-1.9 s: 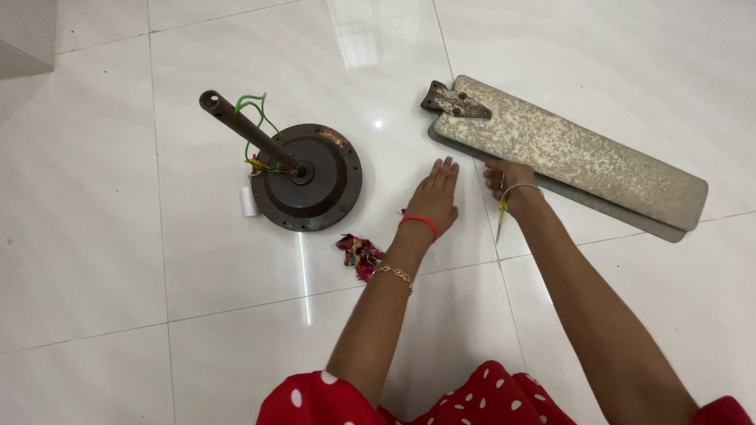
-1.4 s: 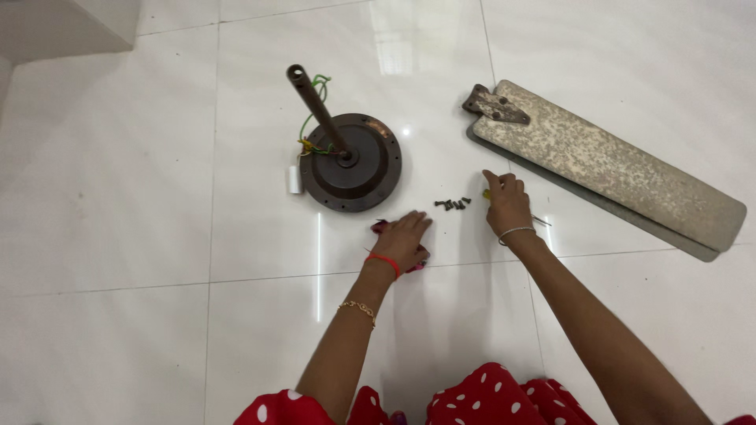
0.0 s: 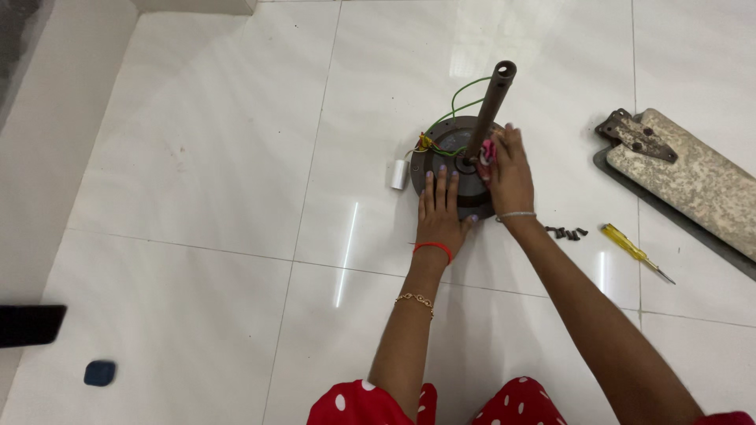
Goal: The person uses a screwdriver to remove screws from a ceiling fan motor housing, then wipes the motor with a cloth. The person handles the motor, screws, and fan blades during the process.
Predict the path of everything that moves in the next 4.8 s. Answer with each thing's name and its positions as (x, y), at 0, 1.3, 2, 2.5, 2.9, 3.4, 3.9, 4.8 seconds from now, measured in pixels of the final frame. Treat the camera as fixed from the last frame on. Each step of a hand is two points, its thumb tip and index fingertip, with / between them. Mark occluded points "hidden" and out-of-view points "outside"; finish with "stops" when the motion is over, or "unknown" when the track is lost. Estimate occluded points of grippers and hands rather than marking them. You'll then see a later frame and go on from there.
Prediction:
pink patterned cloth: (488, 158) (485, 161) (438, 129) (482, 144) (466, 127) (460, 118) (462, 183) (420, 173)
left hand: (476, 217)/(453, 173) (482, 206)/(445, 159) (474, 208)/(440, 163) (475, 207)/(441, 161) (475, 208)/(442, 161) (476, 205)/(443, 160) (431, 178)/(422, 150) (414, 194)/(410, 184)
right hand: (494, 156)/(494, 132) (502, 159)/(495, 143) (443, 128)/(431, 120) (486, 164)/(475, 139) (470, 144)/(469, 122) (465, 126)/(461, 107) (470, 200)/(469, 185) (423, 208)/(420, 177)

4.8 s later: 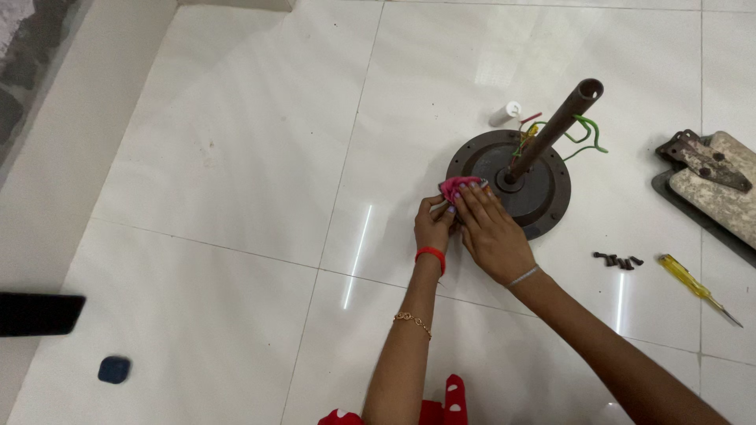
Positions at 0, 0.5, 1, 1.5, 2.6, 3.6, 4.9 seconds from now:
dark brown ceiling fan motor with downrod: (509, 182) (505, 177) (505, 178) (505, 172) (526, 226) (516, 219) (502, 180)
pink patterned cloth: (461, 189) (464, 134) (461, 186) (457, 191) (513, 190) (537, 129) (483, 178)
left hand: (450, 208)/(446, 198) (435, 204)/(444, 195) (448, 213)/(443, 179) (440, 211)/(430, 189) (529, 139)/(526, 114) (512, 152)/(519, 128) (444, 205)/(440, 178)
right hand: (461, 226)/(460, 194) (445, 168)/(463, 135) (469, 225)/(464, 193) (474, 219)/(461, 195) (511, 174)/(518, 147) (543, 141)/(538, 103) (476, 211)/(472, 174)

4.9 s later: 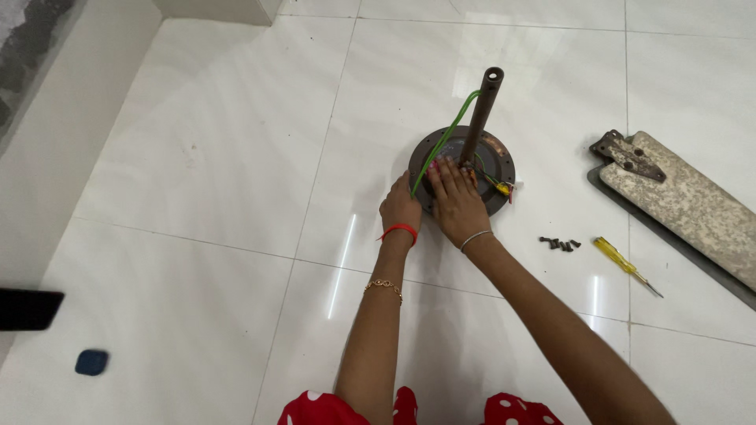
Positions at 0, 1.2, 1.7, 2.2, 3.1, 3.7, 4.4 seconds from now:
dark brown ceiling fan motor with downrod: (462, 171) (457, 167) (458, 170) (457, 175) (465, 202) stops
pink patterned cloth: (442, 166) (453, 193) (461, 206) (487, 213) (512, 182) (506, 180) (511, 172)
left hand: (410, 195)/(406, 170) (414, 205)/(398, 174) (417, 186)/(394, 175) (419, 202)/(400, 182) (473, 243)/(462, 186) stops
right hand: (437, 197)/(432, 163) (451, 232)/(432, 198) (468, 231)/(447, 210) (497, 191)/(499, 187) (499, 208)/(496, 179) (498, 211)/(491, 183) (504, 184)/(505, 162)

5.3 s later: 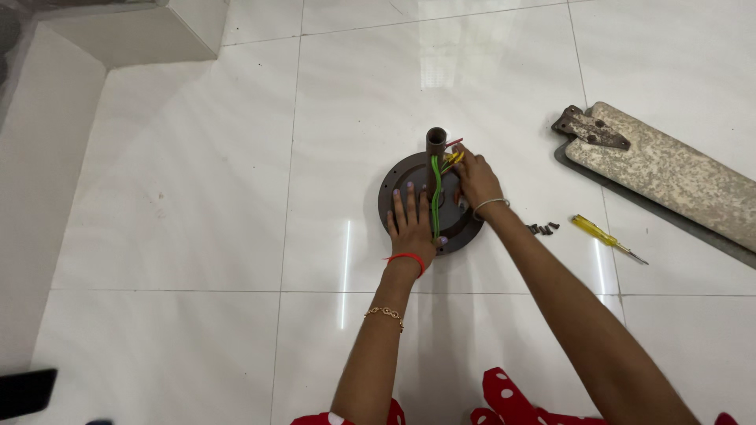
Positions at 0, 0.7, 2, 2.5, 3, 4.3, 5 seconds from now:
dark brown ceiling fan motor with downrod: (433, 201) (432, 203) (437, 193) (438, 200) (439, 197) (420, 186) (420, 194)
pink patterned cloth: (462, 177) (455, 163) (393, 187) (382, 197) (401, 158) (430, 219) (439, 154)
left hand: (446, 239)/(421, 191) (444, 238)/(421, 190) (379, 201)/(375, 191) (376, 206)/(383, 199) (373, 206)/(381, 201) (416, 204)/(387, 177) (443, 232)/(410, 180)
right hand: (459, 163)/(462, 149) (438, 187)/(440, 157) (397, 218)/(385, 187) (384, 234)/(382, 201) (380, 185)/(389, 156) (440, 250)/(419, 233) (440, 167)/(436, 151)

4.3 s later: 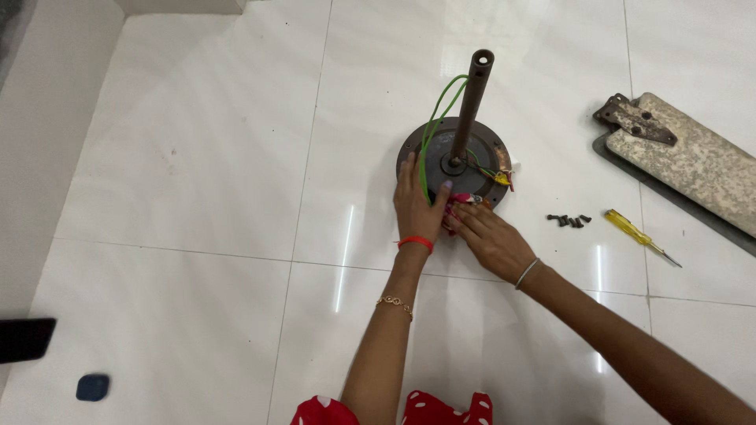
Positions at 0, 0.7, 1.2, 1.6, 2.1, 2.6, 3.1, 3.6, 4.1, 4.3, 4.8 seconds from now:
pink patterned cloth: (462, 202) (476, 135) (499, 158) (483, 133) (491, 174) (487, 148) (498, 157) (507, 164) (491, 138) (498, 173) (504, 158)
left hand: (447, 184)/(420, 154) (472, 217)/(443, 160) (476, 214)/(448, 165) (472, 210)/(444, 162) (471, 209)/(446, 161) (472, 208)/(446, 159) (472, 208)/(443, 163) (475, 206)/(445, 157) (476, 198)/(436, 155) (475, 197)/(437, 154) (479, 198)/(444, 152)
right hand: (468, 235)/(448, 215) (476, 149)/(473, 132) (498, 177)/(498, 152) (467, 168)/(465, 140) (479, 201)/(481, 171) (477, 179)/(479, 149) (466, 113)/(459, 110) (510, 166)/(505, 171) (493, 140)/(492, 141) (497, 174)/(505, 165) (504, 160)/(506, 158)

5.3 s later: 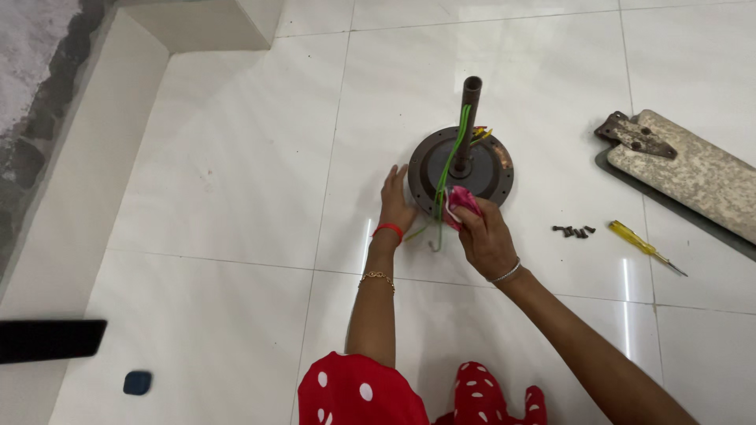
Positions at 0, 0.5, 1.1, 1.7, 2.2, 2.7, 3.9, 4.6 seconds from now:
dark brown ceiling fan motor with downrod: (461, 172) (461, 167) (467, 168) (458, 176) (453, 177) (453, 175) (454, 173) (445, 193)
pink patterned cloth: (462, 203) (524, 185) (412, 172) (432, 211) (396, 167) (389, 154) (449, 225) (462, 195)
left hand: (413, 202)/(408, 162) (401, 185)/(406, 179) (395, 183)/(401, 173) (382, 186)/(402, 180) (376, 186)/(400, 179) (378, 191)/(405, 184) (406, 162)/(404, 151) (458, 110)/(441, 108)
right hand: (462, 223)/(459, 205) (527, 192)/(528, 182) (416, 188)/(415, 160) (430, 233)/(420, 204) (401, 173)/(399, 145) (403, 174)/(384, 149) (465, 233)/(442, 222) (460, 129)/(450, 112)

